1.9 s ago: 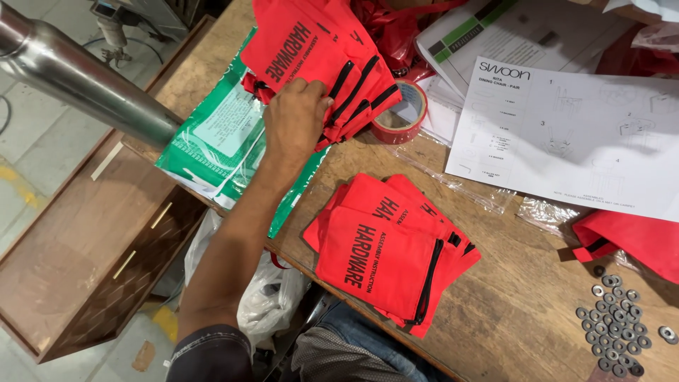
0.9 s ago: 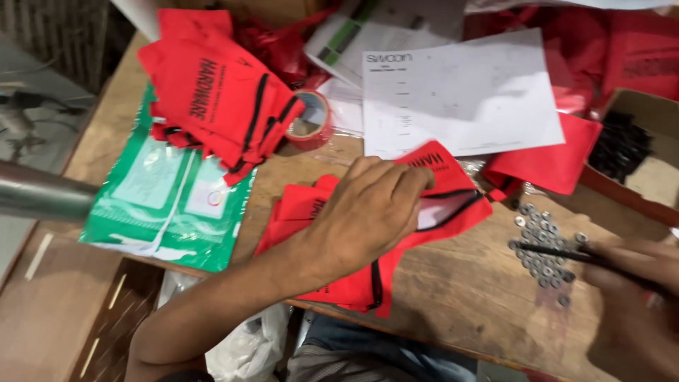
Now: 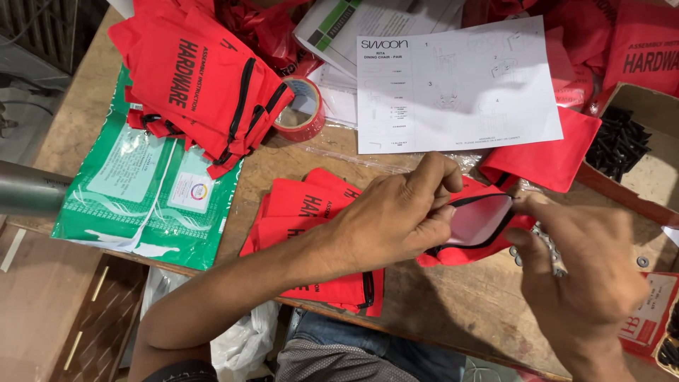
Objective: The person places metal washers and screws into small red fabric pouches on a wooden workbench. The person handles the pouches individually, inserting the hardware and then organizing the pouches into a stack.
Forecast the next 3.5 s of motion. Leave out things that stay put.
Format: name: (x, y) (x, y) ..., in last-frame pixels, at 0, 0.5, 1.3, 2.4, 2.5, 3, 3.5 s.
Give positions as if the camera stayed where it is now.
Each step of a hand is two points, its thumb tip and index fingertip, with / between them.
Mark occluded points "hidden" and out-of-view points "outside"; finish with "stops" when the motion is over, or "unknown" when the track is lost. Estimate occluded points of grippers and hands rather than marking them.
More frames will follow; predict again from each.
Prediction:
red zippered hardware pouch: (467, 218) (357, 188) (323, 249) (386, 209) (384, 207) (377, 208) (375, 209)
left hand: (448, 216)/(446, 184) (326, 192)/(335, 159) (350, 233)/(342, 178) (397, 246)/(382, 184) (390, 241)/(374, 181) (384, 236)/(366, 177) (380, 233)/(364, 180)
right hand: (506, 227)/(523, 205) (557, 256)/(586, 226) (350, 291)/(338, 254) outside outside outside outside

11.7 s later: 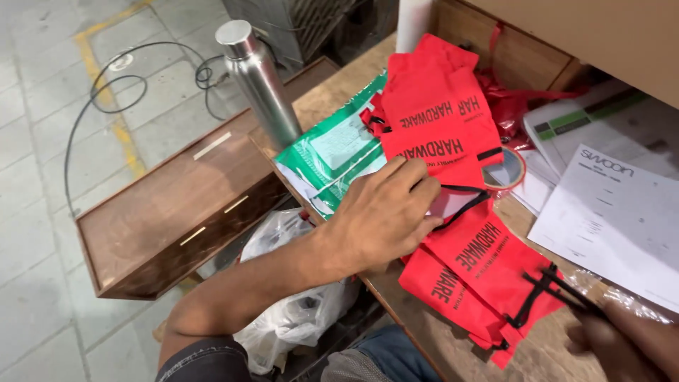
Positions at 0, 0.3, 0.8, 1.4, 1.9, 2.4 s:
red zippered hardware pouch: (435, 170) (453, 190) (460, 198) (453, 206) (465, 217) (459, 269)
bunch of long black screws: (562, 292) (472, 218) hidden hidden hidden hidden
left hand: (433, 226)/(426, 199) (446, 241)/(444, 206) (448, 236)/(447, 208) (442, 214)/(446, 186) (448, 221)/(449, 200) (477, 246)/(459, 226)
right hand: (590, 309)/(596, 291) (496, 235)/(498, 218) (490, 265)/(464, 226) (489, 245)/(483, 193) (503, 219)/(506, 207) (510, 247)/(492, 226)

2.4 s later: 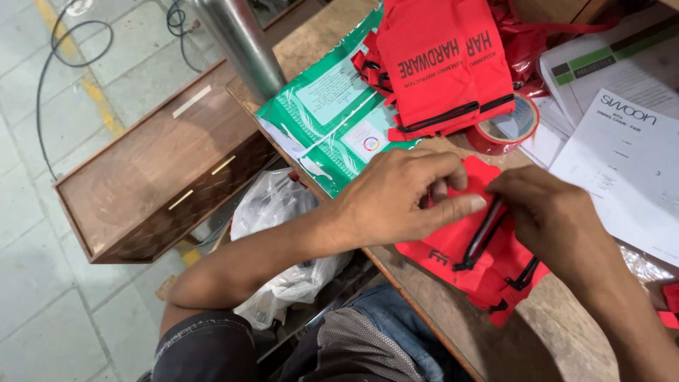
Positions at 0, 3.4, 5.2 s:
red zippered hardware pouch: (456, 228) (447, 217) (447, 217)
red zippered hardware pouch: (433, 62) hidden (447, 76)
right hand: (514, 203)/(494, 182) outside unknown

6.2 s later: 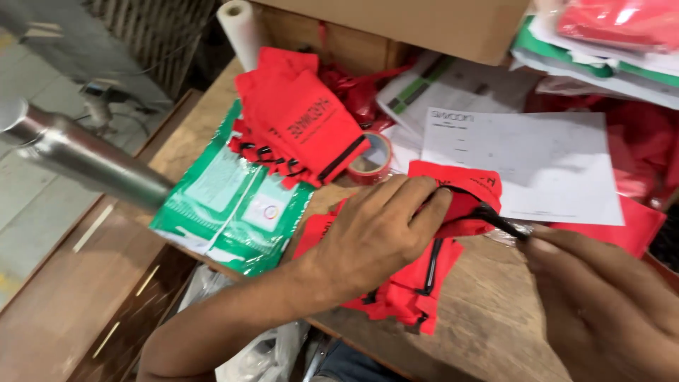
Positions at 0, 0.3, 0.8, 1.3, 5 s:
red zippered hardware pouch: (456, 199) (480, 202) (466, 191) (533, 250) (446, 290)
left hand: (423, 213)/(439, 187) (464, 226)/(481, 201) (500, 241)/(496, 214) (487, 237)/(521, 216) unknown
right hand: (529, 253)/(530, 237) (543, 263)/(517, 241) (525, 244)/(525, 215) (531, 261)/(547, 222) outside

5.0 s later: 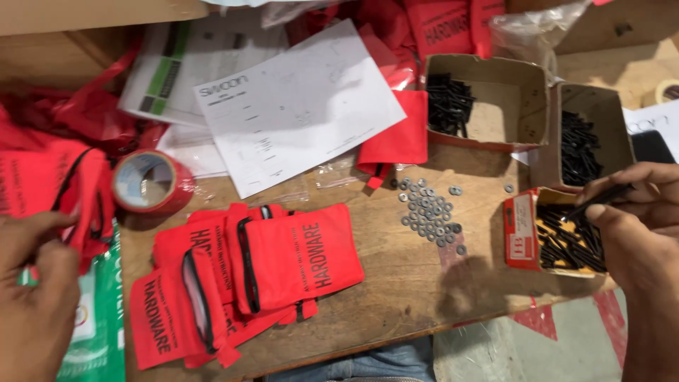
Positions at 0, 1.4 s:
bunch of long black screws: (599, 199) (212, 216)
right hand: (596, 204)/(621, 177) (248, 245)/(228, 230)

